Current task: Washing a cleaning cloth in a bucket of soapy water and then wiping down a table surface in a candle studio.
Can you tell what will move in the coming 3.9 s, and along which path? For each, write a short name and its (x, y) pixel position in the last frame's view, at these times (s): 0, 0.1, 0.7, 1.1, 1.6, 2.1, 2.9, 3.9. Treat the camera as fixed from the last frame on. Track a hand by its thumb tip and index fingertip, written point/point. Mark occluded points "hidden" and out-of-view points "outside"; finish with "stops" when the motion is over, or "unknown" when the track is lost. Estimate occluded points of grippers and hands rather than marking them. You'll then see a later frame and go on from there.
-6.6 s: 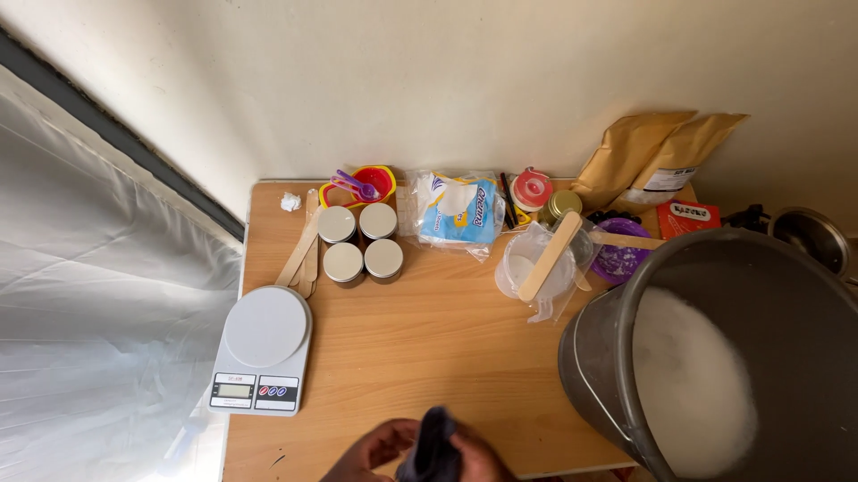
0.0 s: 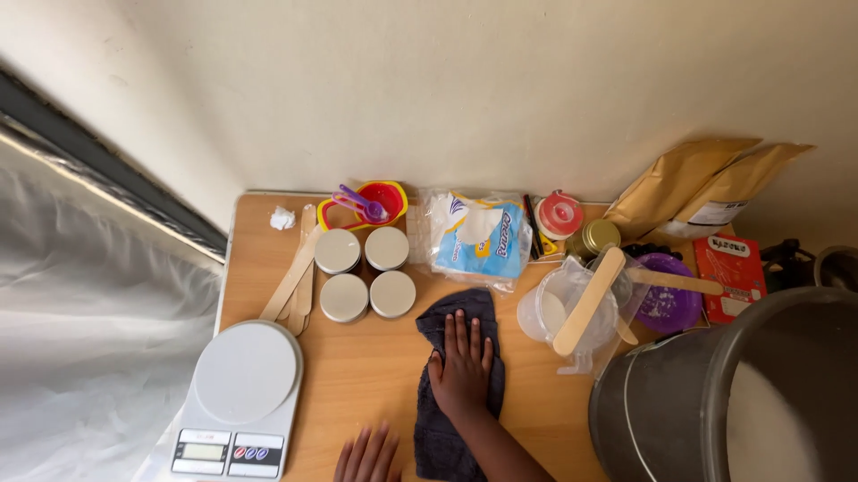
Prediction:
dark cleaning cloth: (456, 382) (456, 380) (452, 373) (463, 420) (460, 367) (481, 396) (471, 423) (457, 340)
left hand: (399, 448)/(397, 413) (396, 437)/(389, 401) (385, 410)/(370, 364) stops
right hand: (438, 354)/(450, 317) (434, 368)/(441, 327) (434, 350)/(452, 314) (459, 415)/(465, 402) (436, 373)/(441, 332) (452, 401)/(476, 365) (456, 442)/(464, 423) (445, 278)/(464, 259)

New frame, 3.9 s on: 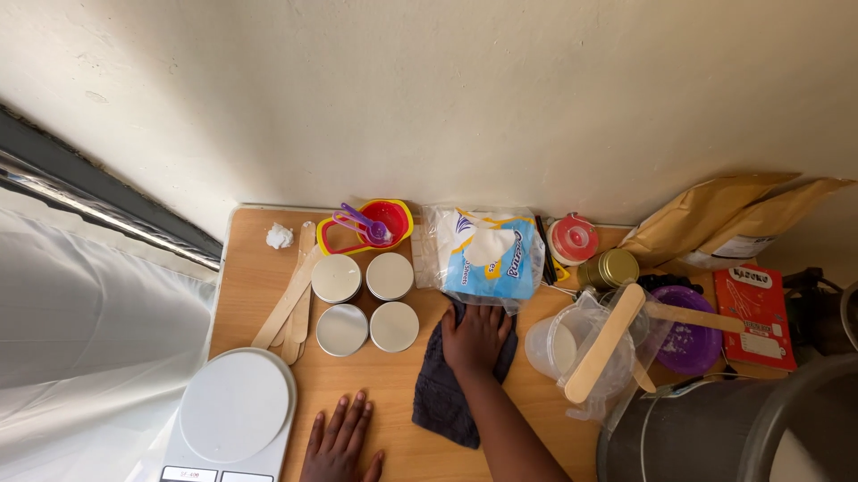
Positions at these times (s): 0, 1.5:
dark cleaning cloth: (461, 375) (511, 457)
right hand: (451, 308)/(471, 288) (480, 452)/(515, 418)

